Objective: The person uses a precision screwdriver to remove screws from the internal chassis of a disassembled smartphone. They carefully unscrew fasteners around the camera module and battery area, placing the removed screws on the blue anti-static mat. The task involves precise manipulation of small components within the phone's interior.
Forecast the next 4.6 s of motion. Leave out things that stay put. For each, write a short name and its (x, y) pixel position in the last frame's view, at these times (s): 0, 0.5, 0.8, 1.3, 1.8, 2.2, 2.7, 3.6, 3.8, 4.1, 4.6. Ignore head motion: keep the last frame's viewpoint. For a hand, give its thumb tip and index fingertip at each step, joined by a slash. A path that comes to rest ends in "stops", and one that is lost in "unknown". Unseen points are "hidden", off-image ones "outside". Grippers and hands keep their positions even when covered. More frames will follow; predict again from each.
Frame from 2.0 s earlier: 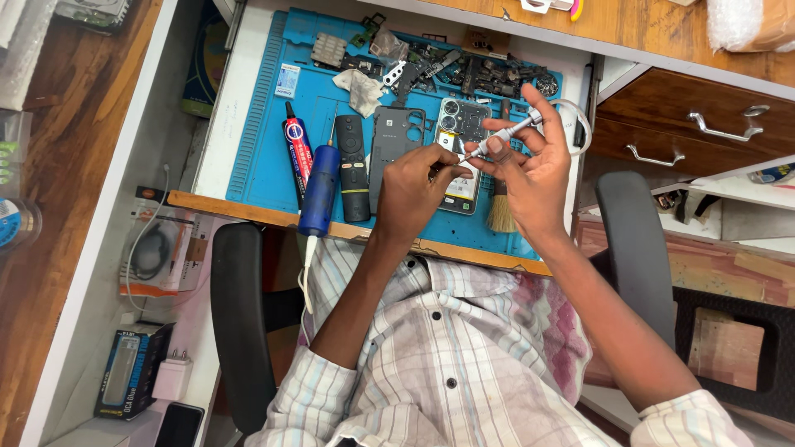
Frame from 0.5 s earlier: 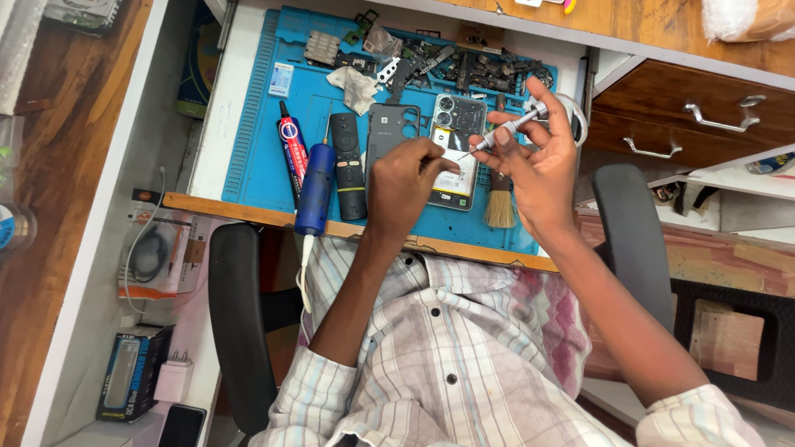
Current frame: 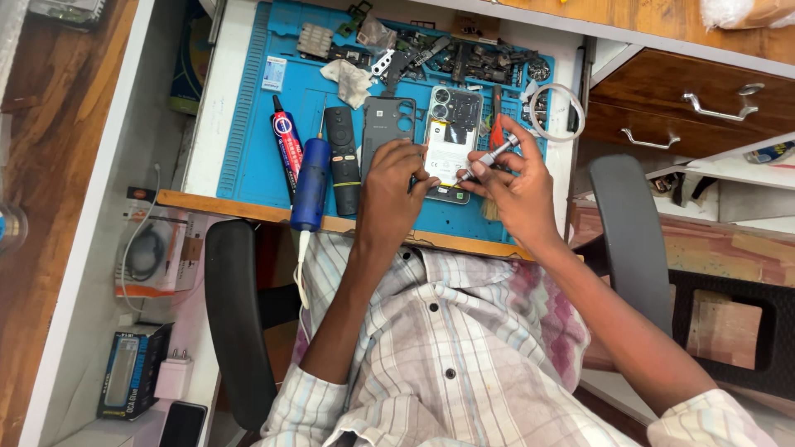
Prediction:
silver precision screwdriver: (492, 156) (491, 158) (493, 157) (491, 160) (493, 160) (486, 160) (465, 175) (464, 172) (467, 170) (494, 158) (486, 164)
left hand: (435, 181)/(422, 178) (437, 181)/(419, 175) (435, 180)/(424, 167) (435, 180)/(425, 169) (436, 180)/(427, 164) (434, 181)/(427, 163) (435, 181)/(424, 175) (424, 169)/(425, 159) (433, 181)/(426, 169) (443, 197)/(436, 191) (448, 197)/(438, 187)
right hand: (478, 167)/(501, 118) (482, 165)/(509, 117) (483, 163)/(511, 116) (481, 167)/(508, 121) (483, 169)/(514, 118) (473, 173)/(510, 111) (478, 186)/(455, 149) (478, 183)/(455, 143) (470, 178)/(466, 137) (485, 167)/(525, 110) (476, 174)/(510, 118)

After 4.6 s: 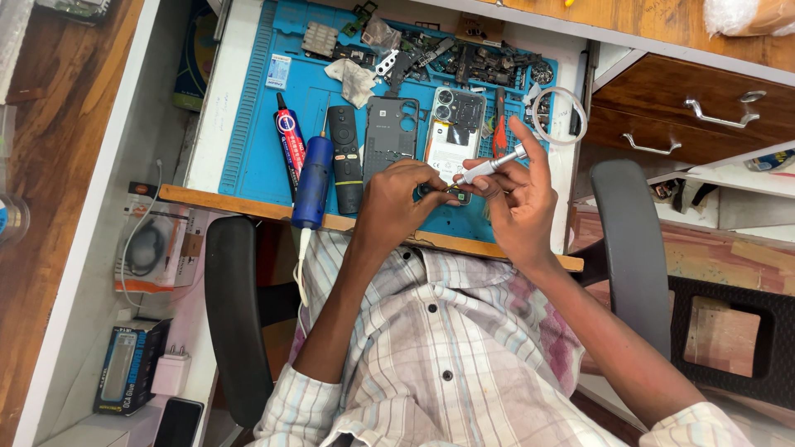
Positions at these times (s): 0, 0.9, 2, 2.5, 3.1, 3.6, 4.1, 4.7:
silver precision screwdriver: (489, 166) (496, 171) (484, 176) (494, 178) (484, 170) (473, 177) (425, 97) (402, 98)
left hand: (450, 198)/(441, 188) (451, 208)/(450, 171) (452, 208)/(445, 187) (459, 211)/(437, 212) (459, 244)/(450, 237) (463, 239)/(448, 240) (467, 240)/(448, 245) (461, 237)/(438, 243)
right hand: (479, 176)/(514, 121) (498, 179)/(511, 131) (486, 188)/(476, 147) (474, 192)/(476, 143) (462, 185)/(473, 144) (477, 183)/(467, 148) (414, 115)/(420, 56) (396, 105)/(400, 51)

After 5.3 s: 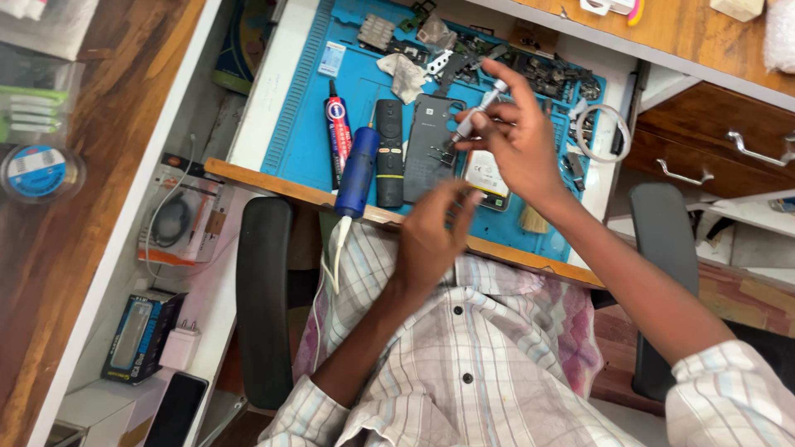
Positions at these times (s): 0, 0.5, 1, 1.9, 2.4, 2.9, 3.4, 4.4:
silver precision screwdriver: (477, 113) (529, 154) (532, 155) (531, 159) (538, 158) (560, 182) stops
left hand: (479, 197)/(465, 189) (493, 189)/(484, 173) (488, 187)/(483, 178) (484, 189)/(480, 178) (484, 188)/(482, 178) (490, 204)/(497, 196) (490, 203)/(495, 196) (491, 220)/(501, 212)
right hand: (475, 116)/(487, 62) (533, 154)/(551, 109) (535, 153)/(554, 110) (528, 164)/(560, 111) (536, 163)/(566, 110) (549, 191)/(580, 145) (546, 193)/(581, 144) (540, 189)/(579, 143)

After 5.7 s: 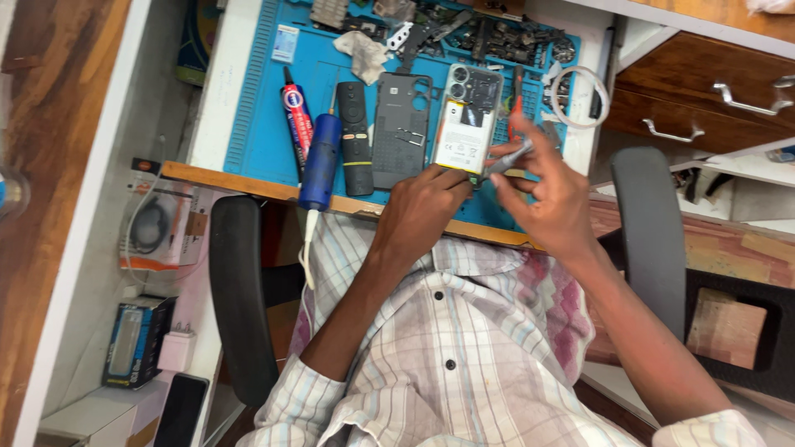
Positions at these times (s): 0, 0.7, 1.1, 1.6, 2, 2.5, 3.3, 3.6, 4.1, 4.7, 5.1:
left hand: (455, 198)/(464, 189) (457, 198)/(464, 190) (456, 198)/(463, 191) (457, 200)/(467, 187) (459, 199)/(467, 187) (462, 195)/(465, 186) (454, 200)/(464, 185) (454, 199)/(468, 183) (458, 197)/(468, 184) (453, 180)/(456, 170) (445, 175)/(448, 169)
right hand: (498, 180)/(518, 117) (497, 180)/(512, 115) (497, 179)/(513, 115) (501, 176)/(522, 108) (496, 179)/(518, 109) (494, 180)/(512, 116) (498, 178)/(517, 114) (496, 178)/(517, 113) (493, 182)/(505, 123) (502, 184)/(493, 143) (511, 178)/(485, 148)

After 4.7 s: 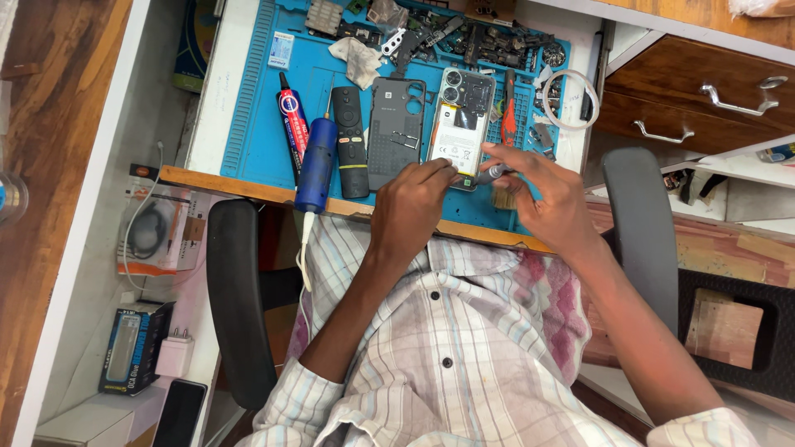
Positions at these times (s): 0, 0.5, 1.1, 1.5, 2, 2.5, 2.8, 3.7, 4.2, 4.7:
silver precision screwdriver: (491, 173) (491, 172) (491, 169) (488, 173) (506, 152) (505, 152) (507, 152) (502, 148) (499, 154) (497, 155)
left hand: (451, 182)/(453, 171) (442, 177)/(446, 170) (448, 175)/(445, 171) (452, 178)/(448, 169) (457, 183)/(455, 175) (456, 183)/(456, 176) (456, 184)/(458, 173) (432, 160)/(431, 156) (441, 165)/(436, 164) (443, 168)/(436, 166)
right hand: (499, 184)/(490, 144) (507, 179)/(482, 149) (498, 181)/(489, 142) (505, 181)/(483, 144) (500, 162)/(536, 105) (499, 162)/(535, 105) (502, 160)/(539, 104) (491, 161)/(527, 108) (488, 167)/(524, 116) (482, 170)/(516, 118)

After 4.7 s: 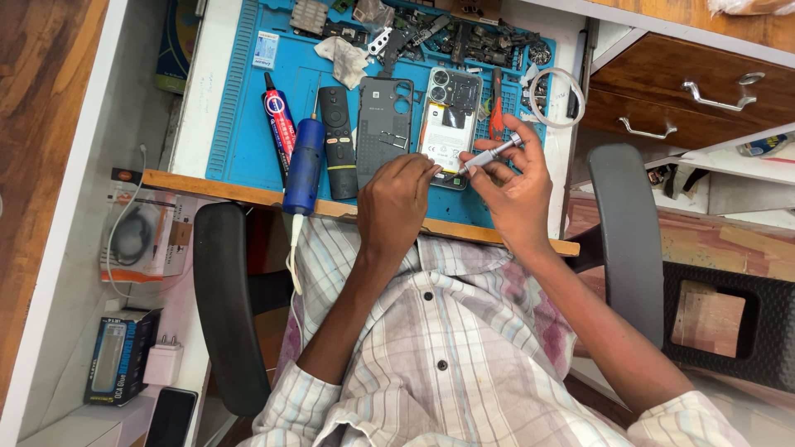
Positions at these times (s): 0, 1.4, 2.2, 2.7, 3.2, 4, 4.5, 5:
silver precision screwdriver: (488, 155) (484, 156) (458, 171) (461, 172) (458, 173) (489, 149) (497, 147) (468, 154)
left hand: (435, 168)/(428, 166) (436, 170)/(429, 167) (434, 169)/(430, 164) (433, 171)/(429, 166) (434, 173)/(429, 166) (448, 180)/(441, 171) (434, 174)/(431, 168) (414, 177)/(410, 171)
right hand: (473, 170)/(507, 118) (467, 178)/(499, 114) (470, 183)/(453, 146) (457, 183)/(458, 142) (472, 180)/(455, 140) (483, 161)/(521, 104) (488, 159)/(534, 102) (458, 169)/(486, 109)

